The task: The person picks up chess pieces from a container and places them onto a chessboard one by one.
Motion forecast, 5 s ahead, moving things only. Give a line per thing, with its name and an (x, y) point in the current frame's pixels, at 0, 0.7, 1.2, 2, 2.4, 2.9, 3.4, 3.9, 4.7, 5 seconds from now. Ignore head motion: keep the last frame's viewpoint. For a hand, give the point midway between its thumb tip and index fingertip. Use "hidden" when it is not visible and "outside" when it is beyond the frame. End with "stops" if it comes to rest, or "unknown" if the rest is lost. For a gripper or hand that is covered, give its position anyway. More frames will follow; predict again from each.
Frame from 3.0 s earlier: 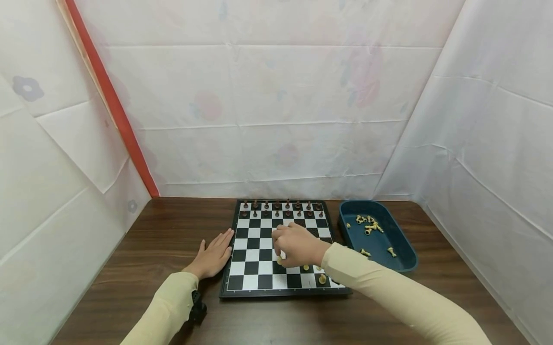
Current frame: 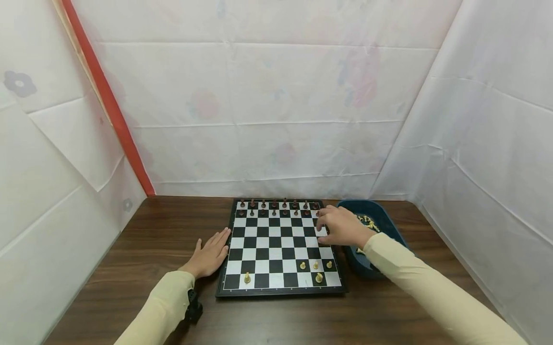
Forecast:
gold chess bishop: (359, 251) (359, 251) (359, 251) (361, 250) (361, 249) (363, 246) (356, 237) (341, 240) (314, 263) (307, 268)
right hand: (311, 239) (350, 241) (360, 251) (360, 257) (361, 253) (361, 247) (353, 239) (337, 242) (309, 264) (303, 269)

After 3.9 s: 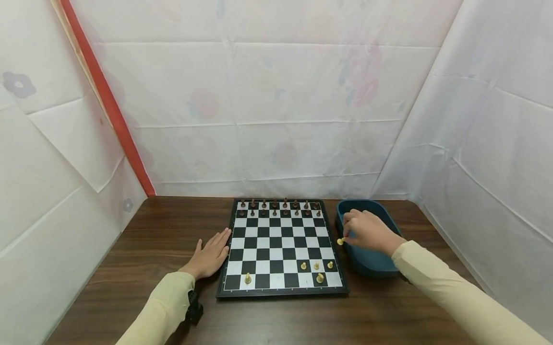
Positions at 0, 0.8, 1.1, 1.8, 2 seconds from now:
gold chess bishop: (342, 241) (315, 264) (308, 268) (306, 277) (306, 278)
right hand: (338, 242) (310, 264) (304, 270) (302, 275) (301, 275)

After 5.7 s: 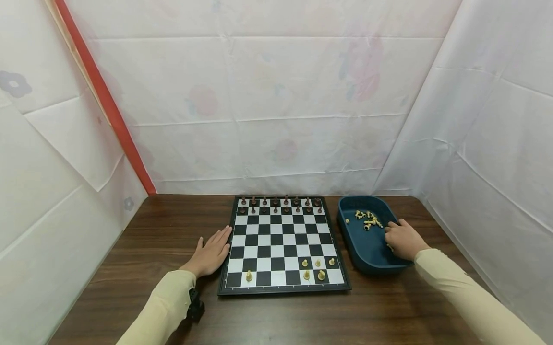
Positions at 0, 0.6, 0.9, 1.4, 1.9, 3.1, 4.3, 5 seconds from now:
gold chess rook: (389, 245) (388, 244) (385, 242) (377, 237) (367, 232) (343, 259) (336, 276) (336, 277)
right hand: (385, 247) (385, 246) (383, 244) (376, 241) (366, 234) (342, 265) (334, 275) (335, 265)

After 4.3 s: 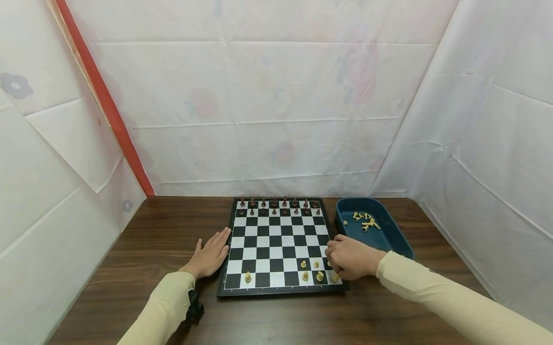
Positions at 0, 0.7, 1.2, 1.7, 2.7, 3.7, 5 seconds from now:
right hand: (333, 275) (334, 266) (348, 245) (359, 235) (362, 228) (360, 227) (363, 233)

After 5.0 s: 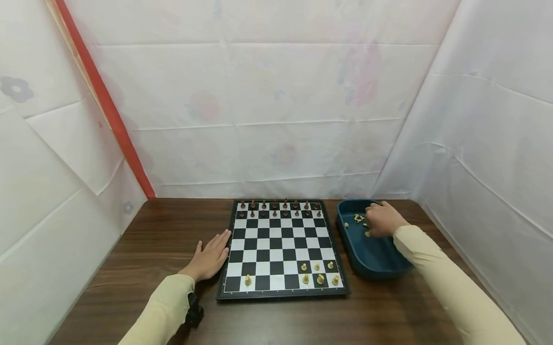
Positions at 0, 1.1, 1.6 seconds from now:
gold chess bishop: (368, 233) (348, 229) hidden
right hand: (364, 235) (347, 227) unknown

